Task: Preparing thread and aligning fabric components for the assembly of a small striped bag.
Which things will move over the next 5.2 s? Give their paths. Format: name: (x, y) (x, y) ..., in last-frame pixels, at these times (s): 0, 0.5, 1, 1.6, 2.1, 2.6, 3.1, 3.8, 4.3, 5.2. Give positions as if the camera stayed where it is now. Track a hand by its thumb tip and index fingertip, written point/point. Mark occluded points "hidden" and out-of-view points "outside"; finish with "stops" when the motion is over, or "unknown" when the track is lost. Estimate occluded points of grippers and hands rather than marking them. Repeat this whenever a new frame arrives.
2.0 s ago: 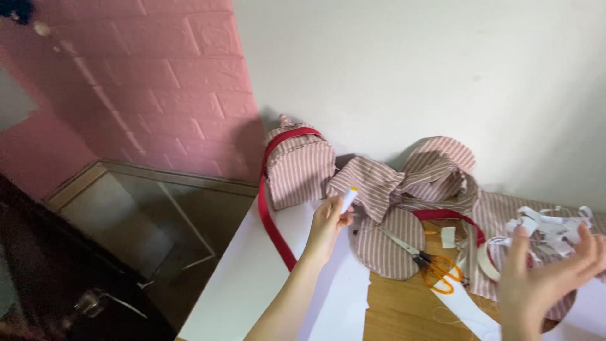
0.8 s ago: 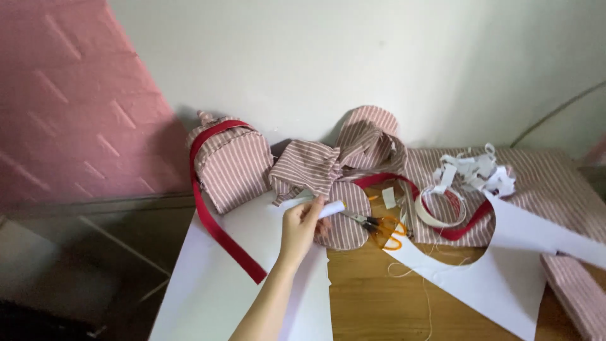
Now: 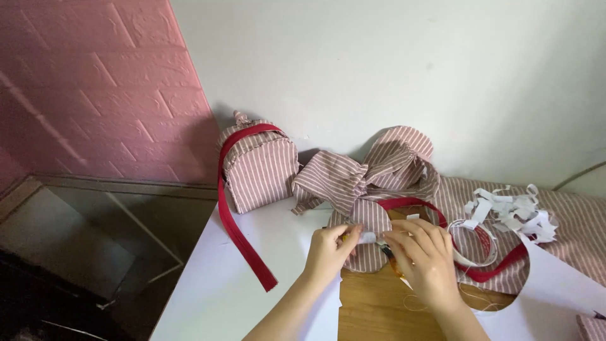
white thread spool with yellow core: (365, 238) (368, 241) (359, 233) (370, 235) (380, 239) (362, 225) stops
left hand: (362, 231)/(357, 248) (365, 234)/(367, 243) (354, 227)/(359, 230) (359, 230)/(367, 226) (374, 244)/(379, 229) (352, 222)/(365, 220) (357, 226)/(368, 218) (356, 226)/(360, 217) (354, 225)/(358, 219) (351, 223)/(359, 225)
right hand: (389, 242)/(388, 233) (381, 247)/(377, 236) (406, 236)/(407, 231) (370, 258)/(370, 244) (383, 248)/(380, 248) (389, 245)/(384, 244) (386, 243)/(377, 239) (376, 248)/(370, 245) (373, 253)/(367, 247) (378, 247)/(370, 243)

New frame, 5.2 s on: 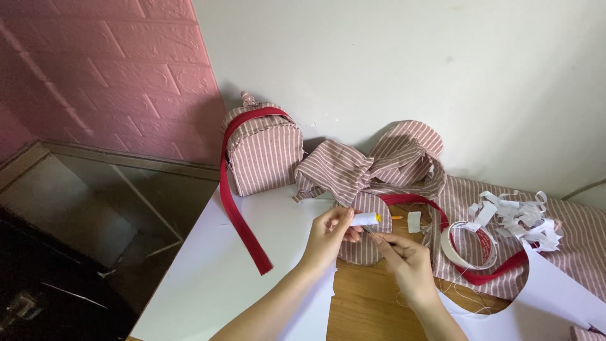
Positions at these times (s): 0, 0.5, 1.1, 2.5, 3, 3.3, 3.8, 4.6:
white thread spool with yellow core: (364, 219) (362, 220) (361, 221) (362, 229) (362, 229) (361, 228) (359, 228) (358, 234)
left hand: (352, 214)/(360, 217) (351, 212)/(360, 216) (350, 215)/(357, 216) (355, 213)/(361, 233) (354, 214)/(354, 238) (354, 213)/(355, 235) (352, 213)/(351, 237) (354, 214)/(350, 242)
right hand: (377, 240)/(369, 236) (370, 246)/(362, 245) (372, 247)/(366, 242) (380, 242)/(371, 239) (382, 241)/(373, 236) (386, 239)/(378, 236) (368, 249)/(360, 245) (380, 244)/(371, 238)

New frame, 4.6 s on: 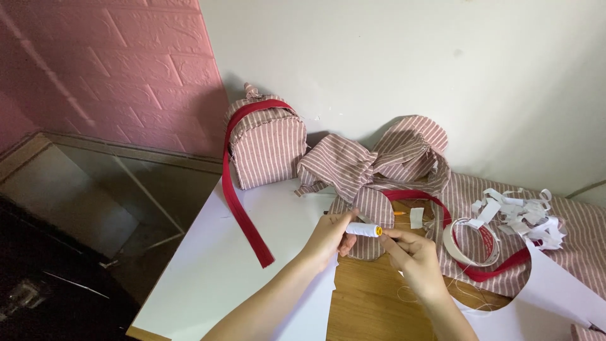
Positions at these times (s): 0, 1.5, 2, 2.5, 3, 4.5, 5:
white thread spool with yellow core: (363, 229) (367, 236) (374, 256) (370, 250) (360, 226) (366, 230) (366, 232)
left hand: (358, 209)/(354, 238) (369, 222)/(360, 252) (378, 239)/(360, 273) (373, 236)/(359, 257) (354, 210)/(353, 236) (362, 213)/(358, 247) (373, 227)/(356, 248)
right hand: (384, 240)/(375, 234) (387, 234)/(379, 229) (387, 232)/(379, 230) (389, 231)/(382, 231) (372, 244)/(364, 240) (376, 246)/(368, 235) (375, 244)/(367, 234)

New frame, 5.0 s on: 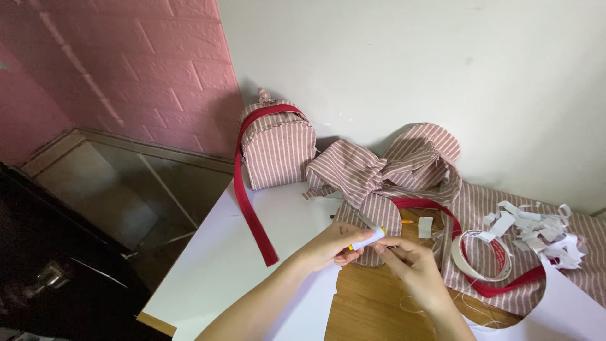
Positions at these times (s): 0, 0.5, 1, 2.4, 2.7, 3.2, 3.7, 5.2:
white thread spool with yellow core: (368, 239) (371, 232) (366, 228) (376, 231) (368, 223) (367, 222) (370, 225) (376, 223)
left hand: (376, 235)/(358, 255) (371, 227)/(371, 249) (366, 220)/(375, 230) (375, 236)/(381, 230) (365, 222)/(375, 220) (364, 220)/(378, 222) (367, 224)/(376, 220) (375, 232)/(378, 218)
right hand: (379, 252)/(372, 241) (378, 249)/(372, 241) (390, 241)/(385, 238) (395, 243)/(393, 236) (419, 228)/(414, 245) (404, 237)/(398, 237) (382, 248)/(382, 227) (392, 246)/(387, 236)

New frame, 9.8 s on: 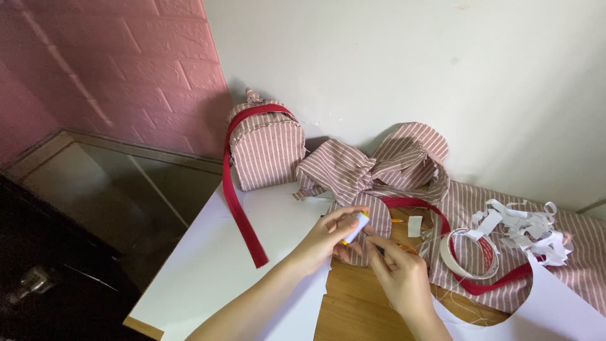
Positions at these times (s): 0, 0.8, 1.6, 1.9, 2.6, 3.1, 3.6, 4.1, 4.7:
white thread spool with yellow core: (355, 227) (275, 110) (103, 34) (95, 60) (350, 211) (367, 231) (369, 227) (379, 220) (381, 219)
left hand: (359, 225)/(369, 210) (269, 101)/(284, 86) (85, 22)/(101, 8) (79, 50)/(90, 32) (351, 212)/(358, 204) (362, 225)/(373, 221) (367, 233)/(368, 211) (371, 241)/(375, 233) (371, 242)/(376, 237)
right hand: (370, 251)/(367, 241) (389, 241)/(387, 233) (473, 224)/(471, 220) (544, 236)/(545, 242) (427, 234)/(412, 237) (372, 248)/(370, 224) (379, 243)/(381, 229) (389, 239)/(393, 224) (389, 238)/(395, 222)

